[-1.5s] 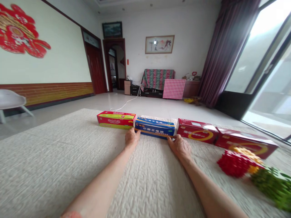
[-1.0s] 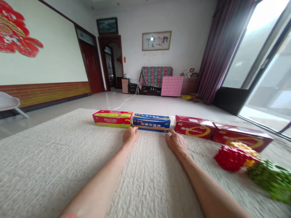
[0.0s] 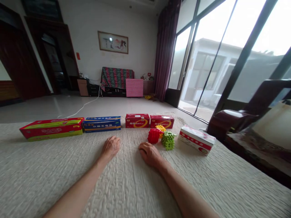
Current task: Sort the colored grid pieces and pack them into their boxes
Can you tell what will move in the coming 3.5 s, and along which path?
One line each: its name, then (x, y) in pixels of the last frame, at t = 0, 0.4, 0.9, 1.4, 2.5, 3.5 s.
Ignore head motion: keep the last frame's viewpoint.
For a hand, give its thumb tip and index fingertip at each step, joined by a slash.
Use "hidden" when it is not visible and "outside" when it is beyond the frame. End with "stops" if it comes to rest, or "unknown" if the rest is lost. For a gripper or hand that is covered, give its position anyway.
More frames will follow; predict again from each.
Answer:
dark red cardboard box with yellow swirl: (137, 121) (137, 121) (139, 121) (133, 135) (133, 142) (141, 148)
left hand: (119, 142)/(121, 142) (132, 125)/(134, 123) (135, 121)/(136, 122) (125, 133)/(127, 134) (120, 146)/(120, 140) (127, 153)/(125, 145)
right hand: (142, 151)/(139, 152) (144, 145)/(141, 144) (147, 142)/(142, 137) (148, 141)/(145, 136) (147, 145)/(146, 137) (156, 147)/(155, 137)

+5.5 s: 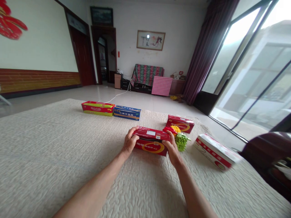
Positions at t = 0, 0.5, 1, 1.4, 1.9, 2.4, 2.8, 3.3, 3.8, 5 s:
left hand: (137, 136)/(139, 127) (135, 138)/(138, 128) (136, 135)/(135, 128) (136, 135)/(137, 128) (137, 133)/(138, 127) (135, 130)/(137, 125) (135, 131)/(135, 125) (138, 135)/(136, 123) (136, 134)/(135, 123) (129, 130)/(132, 128)
right hand: (165, 140)/(167, 130) (164, 141)/(166, 132) (164, 140)/(167, 135) (164, 141)/(165, 134) (164, 139)/(163, 134) (162, 140)/(165, 132) (160, 140)/(164, 130) (159, 139)/(165, 130) (165, 136)/(167, 130) (167, 138)/(164, 136)

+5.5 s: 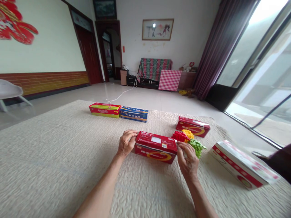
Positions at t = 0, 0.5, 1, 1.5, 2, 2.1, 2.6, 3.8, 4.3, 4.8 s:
left hand: (135, 137)/(138, 136) (136, 138)/(142, 135) (136, 140)/(145, 133) (140, 137)/(147, 133) (139, 134)/(145, 133) (139, 133)/(144, 132) (139, 132)/(143, 130) (140, 131)/(141, 130) (143, 132)/(142, 130) (143, 135)/(144, 130)
right hand: (179, 148)/(177, 145) (178, 149)/(174, 140) (172, 149)/(171, 138) (170, 148)/(171, 139) (176, 148)/(174, 140) (176, 148)/(174, 141) (177, 149)/(173, 143) (175, 149)/(174, 141) (176, 149)/(175, 144) (172, 150)/(173, 142)

